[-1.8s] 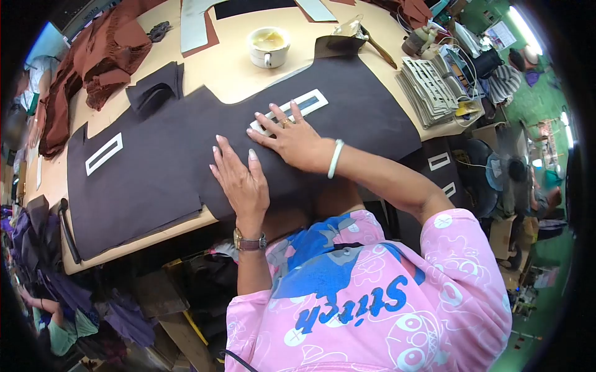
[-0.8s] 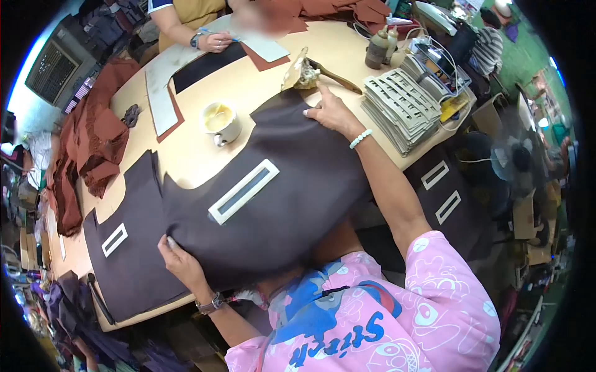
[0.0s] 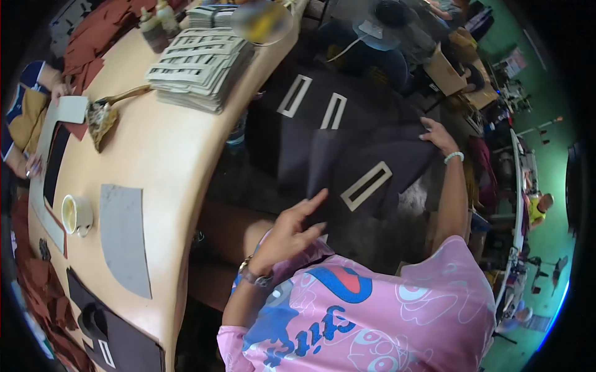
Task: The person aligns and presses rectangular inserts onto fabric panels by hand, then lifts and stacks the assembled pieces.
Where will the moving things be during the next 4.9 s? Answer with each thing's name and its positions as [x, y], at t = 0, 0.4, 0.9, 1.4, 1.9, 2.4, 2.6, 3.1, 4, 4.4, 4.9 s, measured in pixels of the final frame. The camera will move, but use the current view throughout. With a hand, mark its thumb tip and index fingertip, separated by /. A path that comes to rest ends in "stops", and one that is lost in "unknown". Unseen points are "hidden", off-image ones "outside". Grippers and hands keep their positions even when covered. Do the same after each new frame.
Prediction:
dark fabric panel with white rectangular insert: [374, 184] [402, 169] [375, 147] [373, 141] [373, 142] [369, 145] [369, 145] [369, 145] [369, 145] [369, 145] hidden
dark fabric panel with white rectangular insert: [121, 349] [121, 349] [121, 349] [121, 349] [121, 349] [121, 349] [121, 349] [121, 349] [136, 328] [146, 292] [149, 246]
left hand: [318, 228]/[325, 193] [346, 202]/[352, 182] [352, 211]/[339, 177] [354, 214]/[344, 182] [345, 211]/[331, 181] [296, 235]/[276, 201] [225, 278]/[195, 255] [115, 336]/[105, 335] [140, 305]/[132, 295] [171, 261]/[151, 247] [141, 287]/[122, 286]
right hand: [421, 137]/[420, 116] [424, 104]/[426, 85] [379, 82]/[380, 66] [375, 69]/[381, 57] [369, 80]/[372, 65] [267, 84]/[269, 56] [157, 179]/[139, 149] [144, 217]/[127, 194] [122, 291]/[90, 259] [118, 203]/[98, 180] [114, 150]/[92, 129]

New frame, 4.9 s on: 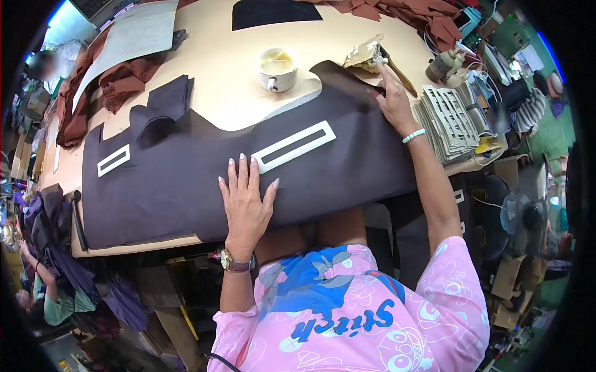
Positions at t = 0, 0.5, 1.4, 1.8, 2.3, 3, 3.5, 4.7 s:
left hand: [273, 184]/[253, 160] [283, 185]/[260, 161] [281, 186]/[258, 162] [283, 185]/[259, 161] [284, 185]/[259, 161] [261, 188]/[234, 162] [246, 190]/[217, 167] [212, 184]/[183, 172]
right hand: [370, 92]/[378, 62] [280, 80]/[291, 55] [329, 93]/[310, 90] [354, 142]/[327, 127] [341, 145]/[337, 122] [336, 142]/[319, 120] [300, 162]/[280, 140] [377, 97]/[385, 76]

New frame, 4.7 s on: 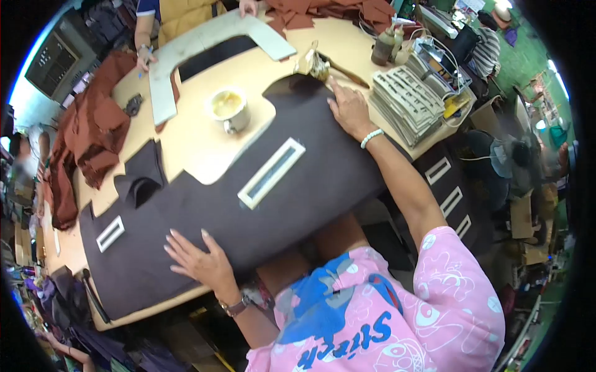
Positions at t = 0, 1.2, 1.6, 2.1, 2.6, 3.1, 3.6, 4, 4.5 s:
dark fabric panel with white rectangular insert: [287, 188] [439, 211] [458, 245] [450, 205] [444, 185] [441, 189] stops
dark fabric panel with white rectangular insert: [128, 249] [128, 249] [128, 249] [128, 249] [128, 249] [128, 249] [128, 249] [138, 252] [157, 251]
left hand: [203, 234]/[174, 231] [381, 238]/[396, 207] [427, 241]/[444, 215] [411, 212]/[412, 189] [398, 195]/[386, 173] [404, 214]/[394, 194] [184, 251]/[154, 240] [164, 254]/[137, 249] [221, 253]/[218, 226]
right hand: [330, 103]/[330, 80] [476, 198]/[488, 182] [498, 219]/[505, 208] [472, 158]/[482, 148] [457, 141]/[467, 128] [459, 131]/[481, 130] [331, 163]/[351, 131] [327, 165]/[339, 134] [237, 217]/[232, 164]

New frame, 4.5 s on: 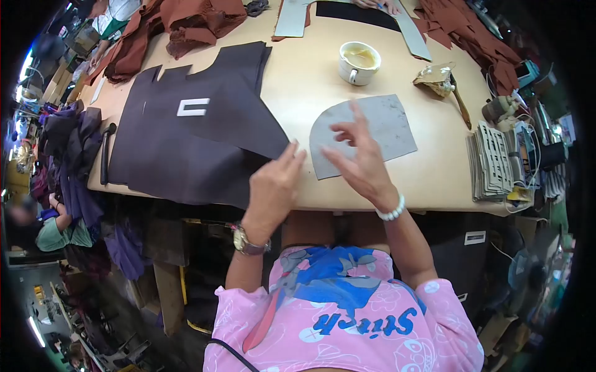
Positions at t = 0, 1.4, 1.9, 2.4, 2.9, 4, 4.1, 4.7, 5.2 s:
dark fabric panel with white rectangular insert: [212, 139] [378, 159] [367, 158] [365, 163] [369, 161] [365, 162] stops
left hand: [284, 176]/[301, 150] [340, 181]/[327, 153] [287, 138]/[276, 117] [259, 123]/[241, 111] [283, 142]/[274, 119] [272, 140]/[263, 117] [273, 140]/[262, 117] [273, 144]/[265, 122] [274, 144]/[265, 122]
right hand: [328, 153]/[353, 106] [438, 120]/[450, 93] [371, 84]/[383, 57] [352, 50]/[367, 45] [416, 115]/[402, 93] [397, 150]/[403, 132] [404, 146]/[406, 126] [401, 146]/[392, 119] [368, 150]/[358, 124]

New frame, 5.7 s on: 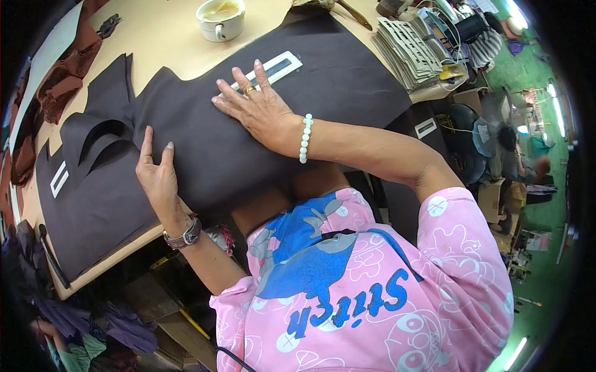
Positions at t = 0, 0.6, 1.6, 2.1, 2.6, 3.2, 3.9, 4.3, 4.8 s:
dark fabric panel with white rectangular insert: [272, 112] [276, 105] [361, 110] [449, 215] [437, 183] [433, 176] stops
left hand: [168, 143]/[150, 127] [168, 144]/[148, 128] [218, 161]/[195, 118] [417, 206]/[435, 186] [400, 189]/[414, 164] [396, 194]/[405, 170] [392, 194]/[398, 170] [392, 193]/[398, 168] [393, 190]/[398, 162]
right hand: [244, 115]/[216, 97] [334, 40]/[333, 14] [430, 87]/[455, 74] [483, 218]/[497, 210] [467, 161]/[476, 147] [453, 140]/[461, 126] [458, 134]/[465, 122] [457, 134]/[465, 123] [451, 133]/[459, 124]

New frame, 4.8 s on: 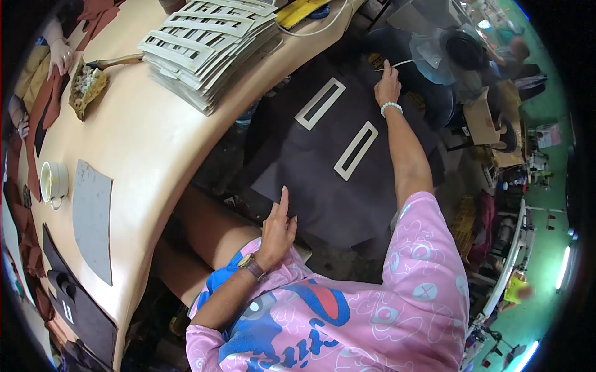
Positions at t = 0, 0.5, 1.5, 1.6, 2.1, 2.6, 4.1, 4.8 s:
dark fabric panel with white rectangular insert: [82, 311] [82, 311] [80, 313] [77, 318] [93, 294] [122, 255] [110, 238] [110, 238]
left hand: [293, 221]/[282, 185] [256, 245]/[237, 206] [61, 292]/[66, 292] [54, 306]/[58, 309] [89, 256]/[87, 251] [114, 261]/[96, 252] [105, 273]/[88, 265] [105, 272]/[88, 266]
right hand: [379, 78]/[385, 60] [281, 72]/[308, 37] [107, 213]/[87, 184] [106, 214]/[87, 185] [85, 257]/[74, 209] [97, 155]/[82, 124] [14, 198]/[15, 181] [105, 201]/[90, 202]

